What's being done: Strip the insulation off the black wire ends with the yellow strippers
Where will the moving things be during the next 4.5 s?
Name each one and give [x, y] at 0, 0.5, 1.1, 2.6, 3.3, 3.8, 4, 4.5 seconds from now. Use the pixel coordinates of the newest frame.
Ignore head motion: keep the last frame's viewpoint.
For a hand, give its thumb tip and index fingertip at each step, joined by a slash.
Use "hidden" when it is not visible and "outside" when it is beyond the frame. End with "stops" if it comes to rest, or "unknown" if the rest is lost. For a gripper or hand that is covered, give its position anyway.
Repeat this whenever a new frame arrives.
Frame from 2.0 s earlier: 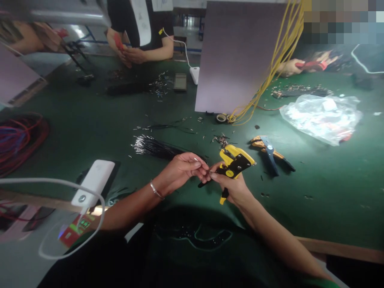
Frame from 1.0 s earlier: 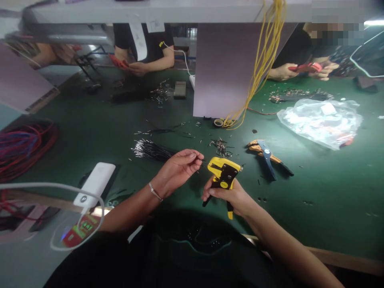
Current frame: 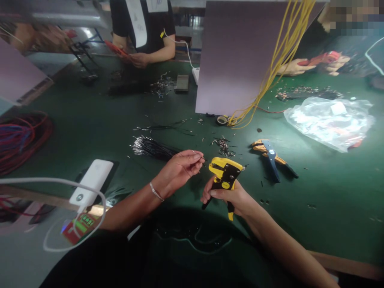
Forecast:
thin black wire: [203, 159] [205, 160] [207, 163] [205, 165] [205, 166] [205, 167] [204, 167] [201, 164]
left hand: [201, 158]/[201, 155] [202, 159]/[202, 155] [205, 163]/[206, 160] [206, 165]/[206, 165] [205, 165]/[204, 163] [204, 165]/[203, 164] stops

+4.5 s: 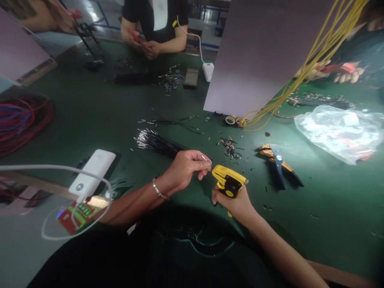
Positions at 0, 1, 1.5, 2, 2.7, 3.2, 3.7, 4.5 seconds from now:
right hand: [211, 193]/[216, 190] [207, 194]/[211, 196] [207, 195]/[212, 198] [207, 192]/[212, 195] [209, 190]/[214, 195] stops

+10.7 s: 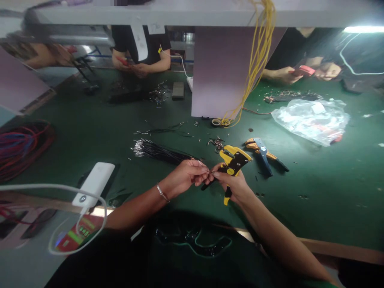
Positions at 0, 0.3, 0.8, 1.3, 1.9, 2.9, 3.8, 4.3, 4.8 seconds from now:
yellow and black wire strippers: [230, 168] [230, 169] [236, 167] [220, 171] [225, 168] [223, 169] [224, 167] stops
thin black wire: [209, 171] [209, 171] [201, 159] [197, 155] stops
left hand: [211, 170]/[208, 174] [210, 170]/[207, 173] [202, 158]/[198, 160] [197, 153]/[193, 154] [196, 152]/[193, 154] [193, 151]/[190, 155] [194, 152]/[191, 156] stops
right hand: [214, 174]/[214, 174] [213, 174]/[214, 174] [218, 170]/[219, 169] [211, 185]/[209, 176] [211, 174]/[211, 168] [209, 178]/[209, 170] [212, 176]/[210, 170] stops

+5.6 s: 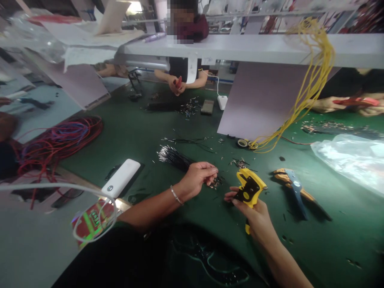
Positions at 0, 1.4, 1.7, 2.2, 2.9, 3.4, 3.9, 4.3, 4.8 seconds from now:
thin black wire: [218, 170] [224, 174] [223, 174] [224, 174] [229, 182] [232, 186] stops
left hand: [220, 169]/[216, 172] [226, 174]/[222, 178] [225, 175]/[221, 178] [226, 174]/[224, 176] [230, 180]/[229, 184] [234, 186]/[232, 189] stops
right hand: [232, 198]/[231, 194] [230, 209]/[225, 201] [230, 210]/[224, 201] [233, 206]/[228, 194] [230, 199]/[228, 190] [228, 197]/[227, 194] [226, 196]/[228, 195] [225, 194]/[227, 195] [225, 193]/[227, 197]

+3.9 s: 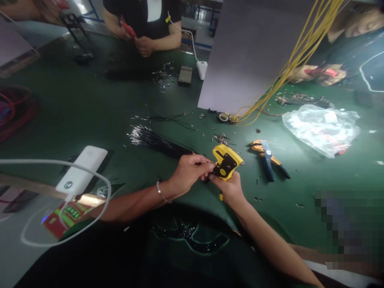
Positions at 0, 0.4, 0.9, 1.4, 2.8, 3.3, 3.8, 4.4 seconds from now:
yellow and black wire strippers: [224, 166] [225, 168] [225, 167] [223, 167] [240, 164] [240, 164] [240, 163] [224, 174]
thin black wire: [214, 166] [214, 166] [214, 167] [212, 166] [216, 167] [214, 165] [211, 167] [204, 154]
left hand: [216, 166]/[214, 168] [215, 167]/[214, 168] [215, 166]/[214, 169] [216, 167]/[215, 169] [217, 166]/[215, 169] [214, 166]/[214, 168] [212, 166]/[211, 167] [204, 155]/[203, 156]
right hand: [208, 176]/[209, 174] [207, 174]/[209, 174] [207, 172]/[209, 176] [208, 173]/[209, 178] [218, 171]/[220, 166] [219, 169]/[219, 167] [220, 168]/[221, 166] [210, 191]/[207, 185]

